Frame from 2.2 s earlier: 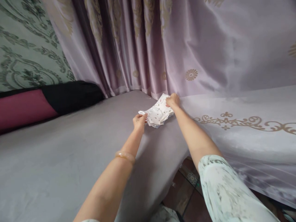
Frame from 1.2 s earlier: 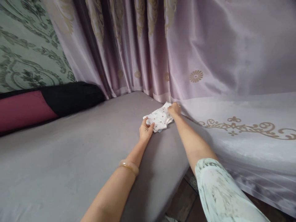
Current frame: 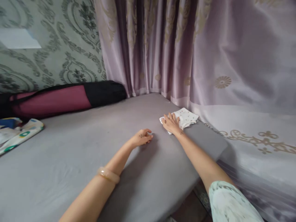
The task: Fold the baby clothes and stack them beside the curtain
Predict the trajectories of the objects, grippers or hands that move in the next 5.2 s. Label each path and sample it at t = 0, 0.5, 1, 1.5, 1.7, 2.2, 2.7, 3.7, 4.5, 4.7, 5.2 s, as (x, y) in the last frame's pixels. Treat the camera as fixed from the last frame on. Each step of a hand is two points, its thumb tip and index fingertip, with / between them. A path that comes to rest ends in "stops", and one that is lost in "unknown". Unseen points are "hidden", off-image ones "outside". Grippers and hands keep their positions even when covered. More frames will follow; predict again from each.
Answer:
plain white long-sleeved baby shirt: hidden outside outside outside outside outside outside (31, 160) (92, 135) (93, 134) (68, 146)
left hand: (154, 137)/(153, 133) (115, 140)/(116, 140) (37, 150)/(39, 151) outside outside outside outside (79, 135)/(85, 135) (89, 151)/(81, 144) (82, 144)/(82, 143) (21, 142)/(31, 140)
right hand: (163, 119)/(164, 115) (162, 118)/(163, 115) (148, 120)/(146, 116) (108, 134)/(107, 137) (105, 136)/(104, 139) (105, 137)/(104, 139) (104, 138)/(104, 139) (81, 141)/(82, 136) (113, 112)/(116, 114) (115, 110)/(118, 112) (112, 129)/(112, 126)

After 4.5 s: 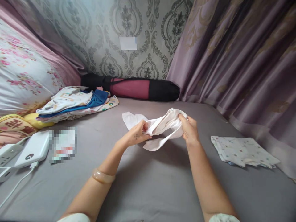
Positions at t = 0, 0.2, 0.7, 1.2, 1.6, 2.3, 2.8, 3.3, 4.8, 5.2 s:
plain white long-sleeved baby shirt: (157, 126) (159, 126) (149, 129) (149, 138) (147, 138) (148, 139) (151, 122) (149, 108) (161, 120) (152, 149)
left hand: (151, 137)/(147, 129) (149, 130)/(148, 129) (131, 115)/(131, 115) (137, 129)/(137, 130) (136, 127)/(135, 130) (133, 126)/(132, 127) (130, 102)/(129, 102) (122, 69)/(120, 71) (119, 75)/(121, 72) (135, 109)/(133, 111)
right hand: (178, 114)/(177, 116) (181, 114)/(181, 115) (178, 130)/(175, 126) (178, 137)/(176, 136) (164, 132)/(161, 133) (172, 133)/(170, 134) (180, 110)/(179, 114) (196, 84)/(191, 86) (218, 87)/(209, 88) (176, 112)/(174, 115)

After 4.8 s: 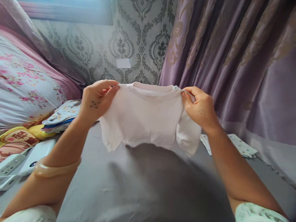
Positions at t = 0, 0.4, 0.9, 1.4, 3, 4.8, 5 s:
plain white long-sleeved baby shirt: (149, 117) (146, 146) (148, 146) (146, 140) (147, 137) stops
left hand: (118, 88)/(119, 86) (131, 114)/(129, 117) (134, 121)/(134, 123) (134, 117)/(134, 118) (113, 132)/(109, 134) (102, 122)/(103, 122) (105, 121)/(104, 120)
right hand: (182, 92)/(180, 93) (165, 114)/(164, 117) (160, 122)/(161, 123) (158, 118)/(159, 119) (182, 136)/(185, 140) (193, 130)/(191, 130) (188, 126)/(186, 127)

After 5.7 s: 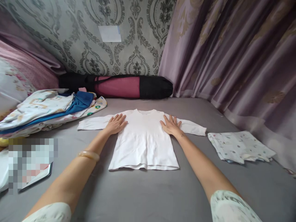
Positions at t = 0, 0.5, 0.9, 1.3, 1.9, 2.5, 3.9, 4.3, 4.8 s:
left hand: (126, 121)/(125, 116) (137, 118)/(135, 113) (133, 122)/(131, 114) (116, 146)/(111, 149) (118, 160)/(111, 164) (113, 160)/(109, 160) (131, 143)/(129, 132) (137, 144)/(133, 134) (169, 146)/(163, 134)
right hand: (161, 120)/(165, 116) (150, 118)/(152, 112) (156, 120)/(156, 113) (175, 144)/(175, 147) (174, 157)/(175, 161) (174, 159)/(169, 153) (140, 162)/(139, 146) (160, 148)/(155, 146) (172, 130)/(168, 129)

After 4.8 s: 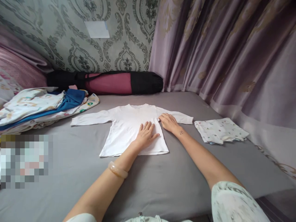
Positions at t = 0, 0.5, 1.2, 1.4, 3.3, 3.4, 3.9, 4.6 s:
plain white long-sleeved baby shirt: (134, 129) (134, 129) (134, 129) (134, 129) (143, 130) (143, 129) (141, 128) (139, 130)
left hand: (159, 134)/(155, 125) (164, 147)/(158, 129) (166, 147)/(163, 132) (166, 145)/(162, 133) (163, 120)/(162, 108) (163, 121)/(161, 109) (146, 105)/(144, 106) (137, 108)/(135, 110)
right hand: (162, 120)/(159, 121) (163, 117)/(160, 119) (145, 112)/(148, 107) (150, 108)/(151, 105) (165, 97)/(166, 98) (163, 97)/(164, 99) (153, 102)/(153, 101) (168, 99)/(162, 101)

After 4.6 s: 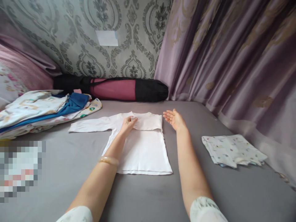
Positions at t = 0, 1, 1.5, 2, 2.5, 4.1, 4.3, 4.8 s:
plain white long-sleeved baby shirt: (139, 142) (139, 143) (139, 143) (139, 143) (139, 143) (133, 144) stops
left hand: (139, 117)/(137, 119) (127, 121)/(131, 116) (128, 124)/(132, 118) (128, 122)/(132, 120) (127, 124)/(130, 122) (101, 121)/(103, 120) (95, 121)/(97, 120) (80, 125)/(70, 127)
right hand: (173, 109)/(167, 111) (151, 122)/(156, 117) (151, 122)/(156, 117) (151, 120)/(157, 115) (150, 120)/(155, 115) (118, 122)/(122, 118) (115, 122)/(118, 117) (112, 122)/(115, 118)

